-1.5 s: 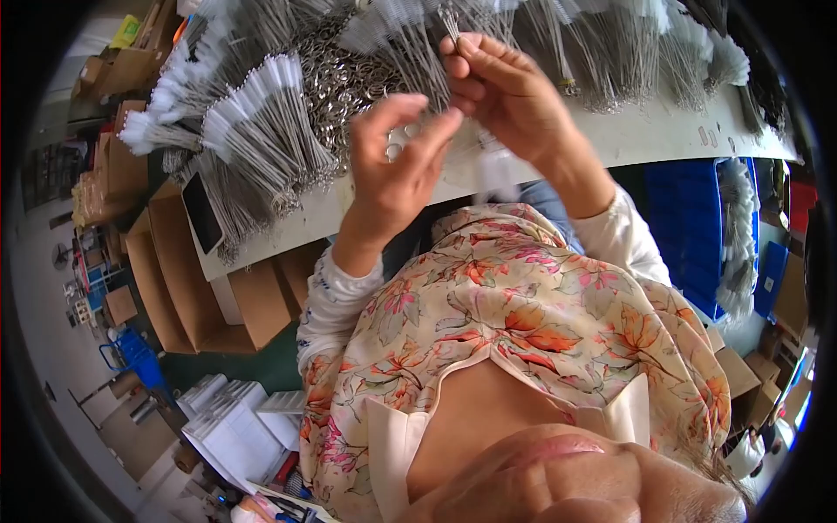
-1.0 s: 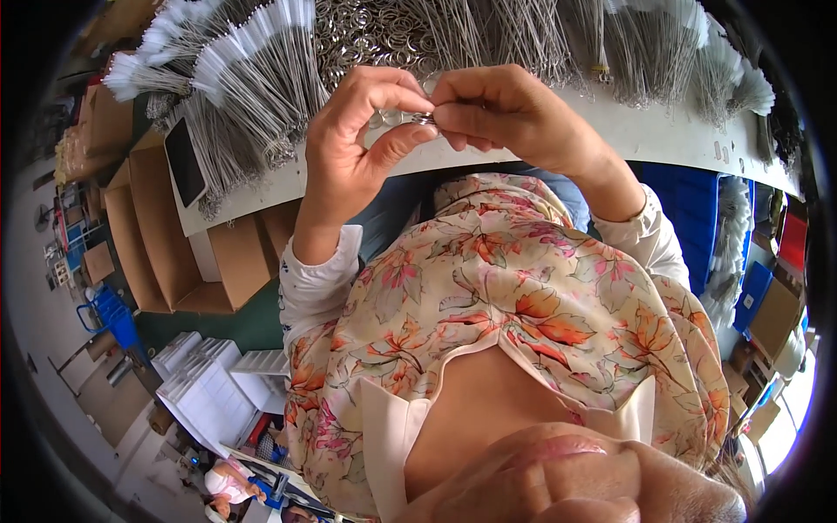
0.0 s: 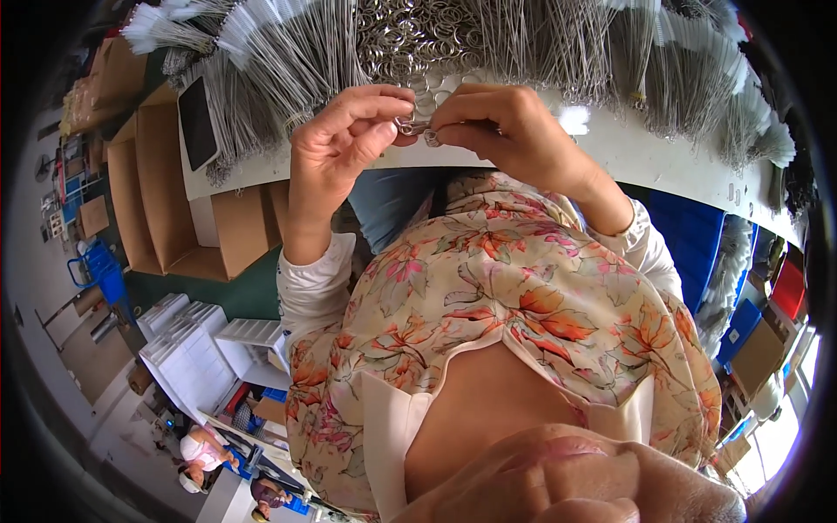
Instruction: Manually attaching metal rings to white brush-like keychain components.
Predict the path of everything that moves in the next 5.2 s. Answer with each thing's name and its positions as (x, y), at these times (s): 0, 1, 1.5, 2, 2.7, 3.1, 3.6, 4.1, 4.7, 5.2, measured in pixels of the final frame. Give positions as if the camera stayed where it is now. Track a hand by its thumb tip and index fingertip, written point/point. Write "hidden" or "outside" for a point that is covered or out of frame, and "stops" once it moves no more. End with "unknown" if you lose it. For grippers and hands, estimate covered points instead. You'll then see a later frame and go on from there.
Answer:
bunch of short white wire brushes: (477, 133) (487, 131) (486, 142) (487, 145) (470, 90) (454, 95) (447, 83) (405, 112) (269, 257) (346, 247)
long white wire brushes on a ring: (497, 124) (432, 122) (436, 136) (440, 131) (460, 104) (451, 102) (438, 80) (391, 112) (266, 258) (346, 247)
left hand: (391, 124)/(403, 108) (411, 123)/(426, 95) (418, 141)/(434, 114) (422, 129)/(412, 78) (406, 72)/(380, 13) (390, 63)/(375, 2) (386, 22)/(403, 25) (327, 82)/(357, 64) (191, 232)/(209, 210) (367, 206)/(365, 201)
right hand: (448, 140)/(439, 133) (464, 135)/(456, 131) (466, 147)/(460, 143) (463, 146)/(457, 145) (459, 50)/(428, 59) (443, 69)/(423, 69) (467, 60)/(450, 52) (402, 85)/(390, 76) (308, 180)/(295, 164) (387, 196)/(382, 189)

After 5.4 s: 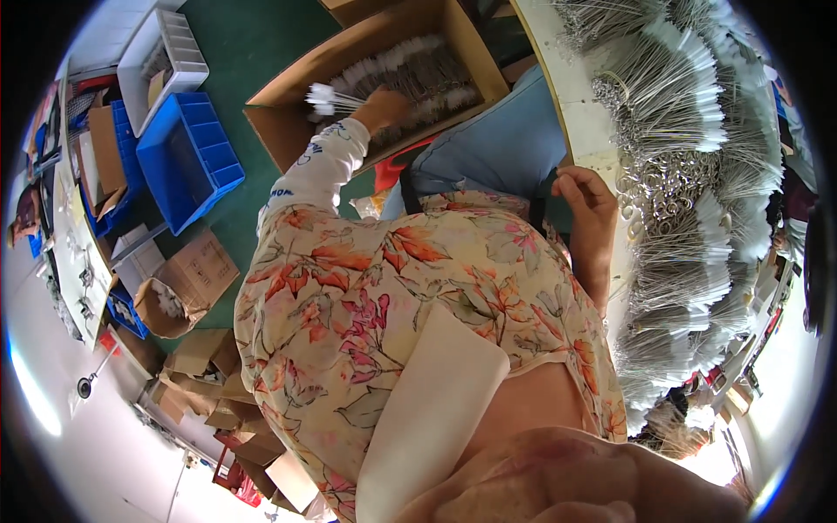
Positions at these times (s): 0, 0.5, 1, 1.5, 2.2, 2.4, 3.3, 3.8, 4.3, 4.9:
bunch of long white wire brushes: hidden hidden hidden hidden (771, 96) (768, 103) (765, 129) (744, 180) (720, 270) (658, 319)
left hand: (409, 118)/(409, 112) (528, 79)/(536, 84) (701, 18)/(692, 9) unknown
right hand: (561, 180)/(559, 170) (637, 200)/(636, 188) (746, 281)/(745, 271) (747, 212)/(746, 217) (723, 346)/(718, 349) (710, 349)/(707, 351) (740, 272)/(739, 274) (780, 323)/(780, 315) (724, 323)/(726, 293) (663, 283)/(663, 269)

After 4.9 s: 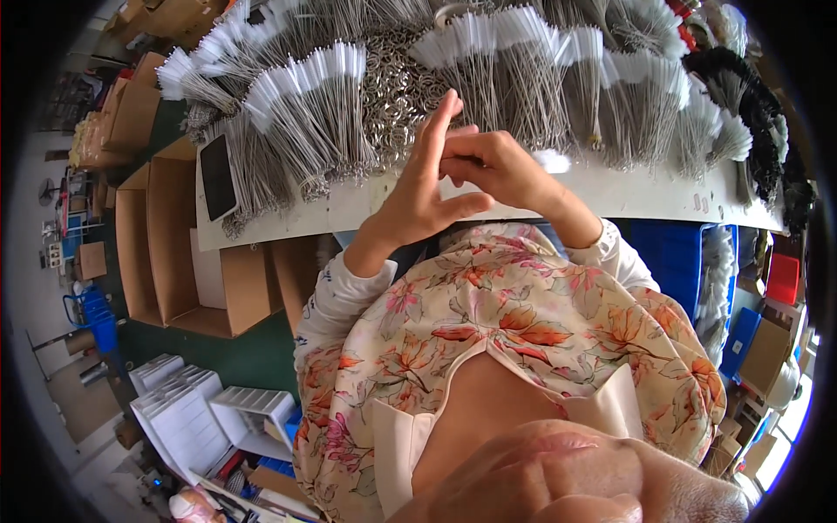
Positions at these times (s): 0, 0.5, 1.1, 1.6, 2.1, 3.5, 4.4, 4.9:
bunch of long white wire brushes: (504, 160) (604, 170) (544, 165) (471, 145) (492, 144) (444, 151) (478, 186) (478, 186)
metal ring: hidden (442, 128) (417, 95) (424, 116) (409, 142) (400, 139) (412, 201) (412, 201)
left hand: (480, 193)/(445, 98) (447, 139)/(446, 127) (430, 92)/(429, 89) (425, 113)/(429, 97) (406, 134)/(410, 115) (399, 137)/(406, 112) (267, 88)/(270, 89) (245, 175)/(238, 179)
right hand: (449, 163)/(440, 158) (533, 179)/(533, 179) (511, 141)/(505, 139) (446, 135)/(440, 132) (434, 161)/(429, 153) (423, 146)/(416, 149) (466, 64)/(470, 63) (628, 74)/(621, 74)

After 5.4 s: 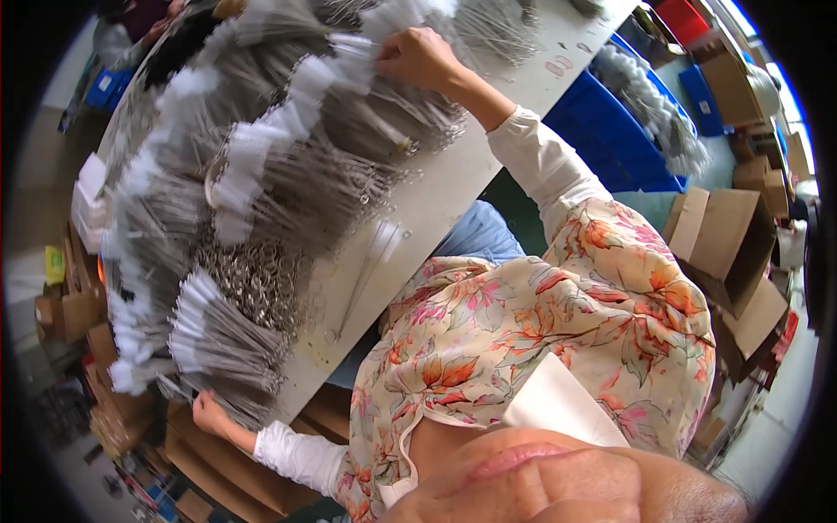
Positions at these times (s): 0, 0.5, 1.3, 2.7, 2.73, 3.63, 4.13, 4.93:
bunch of long white wire brushes: (366, 275) (366, 275) (366, 275) (366, 275) (366, 273) (314, 337) (315, 325) (315, 330)
metal ring: (332, 336) (332, 336) (332, 336) (332, 336) (332, 331) (296, 356) (279, 359) (256, 358)
bunch of short white wire brushes: (180, 391) (149, 397) (218, 216) (478, 153) (482, 148) (333, 322) (303, 320) (290, 335)
left hand: (201, 391)/(203, 392) (171, 397)/(172, 396) (263, 243)/(257, 220) (329, 334)/(319, 337) (336, 336)/(327, 339) (301, 354)/(290, 344) (288, 354)/(261, 344) (250, 348)/(228, 324)
right hand: (388, 61)/(388, 55) outside (246, 185)/(236, 196) (453, 184)/(451, 182) (464, 173)/(464, 172) (325, 336)/(333, 337) (290, 325)/(296, 329) (283, 340)/(273, 334)

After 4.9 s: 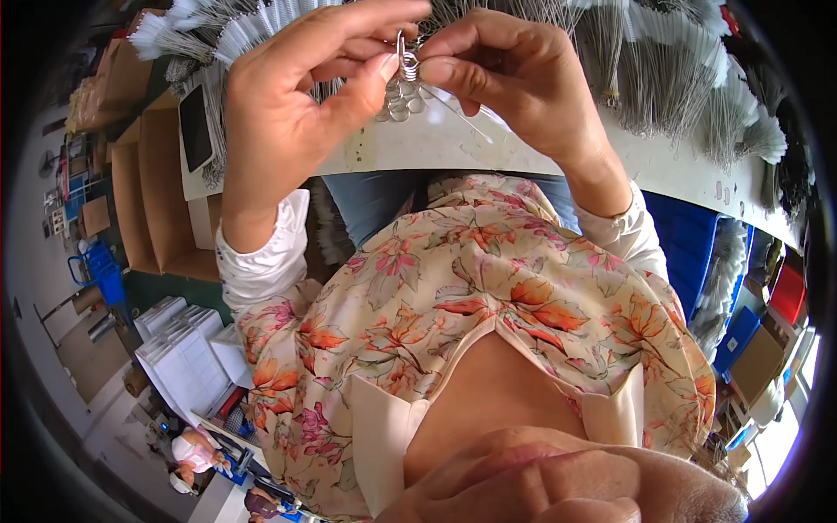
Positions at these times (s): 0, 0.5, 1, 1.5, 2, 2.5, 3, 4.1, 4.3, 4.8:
bunch of long white wire brushes: (451, 107) (393, 103) (322, 207) (262, 278) (329, 226) hidden hidden hidden hidden hidden
metal ring: (402, 50) (375, 73) (319, 175) (223, 241) hidden hidden hidden hidden hidden hidden
bunch of short white wire brushes: (438, 81) (407, 98) (335, 189) (283, 242) (326, 229) hidden hidden hidden hidden hidden
left hand: (387, 44)/(404, 1) (375, 82)/(375, 63) (307, 183)/(303, 158) (202, 250)/(216, 238) (351, 194)/(351, 190) (370, 213)/(363, 199) (165, 95)/(181, 78) outside outside unknown
right hand: (428, 75)/(417, 64) (412, 78)/(407, 72) (347, 164)/(340, 161) (274, 227)/(269, 214) (363, 200)/(363, 198) (376, 199)/(376, 198) (408, 101)/(396, 101) unknown

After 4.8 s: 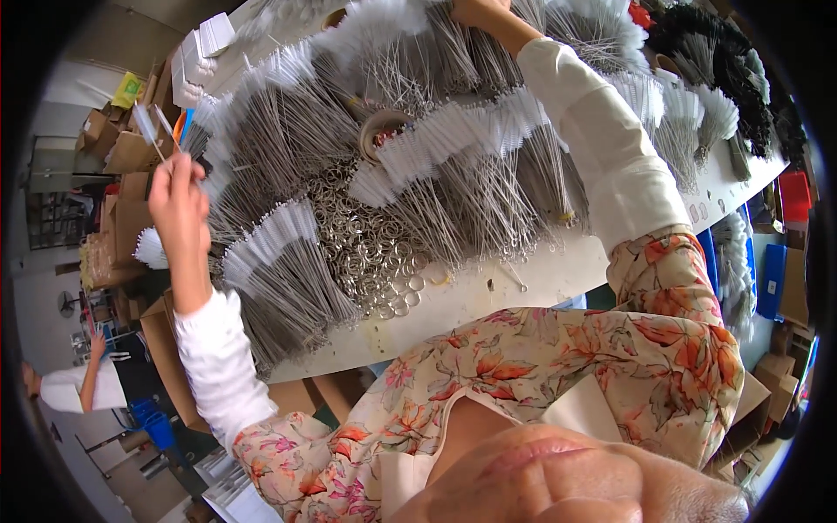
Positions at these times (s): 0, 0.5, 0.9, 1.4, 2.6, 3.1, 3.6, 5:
bunch of long white wire brushes: (160, 146) (230, 280) (264, 302) (271, 322) (369, 314) (469, 312) (473, 338) (464, 314)
left hand: (183, 158)/(189, 157) (259, 300)/(264, 296) (287, 320)/(292, 313) (281, 341)/(298, 330) (375, 283)/(368, 284) (446, 371)/(374, 277) (437, 352)/(412, 330) (387, 289)/(390, 280)
right hand: outside outside outside outside (406, 228)/(386, 238) (408, 317)/(403, 312) (447, 345)/(445, 347) (416, 322)/(409, 314)

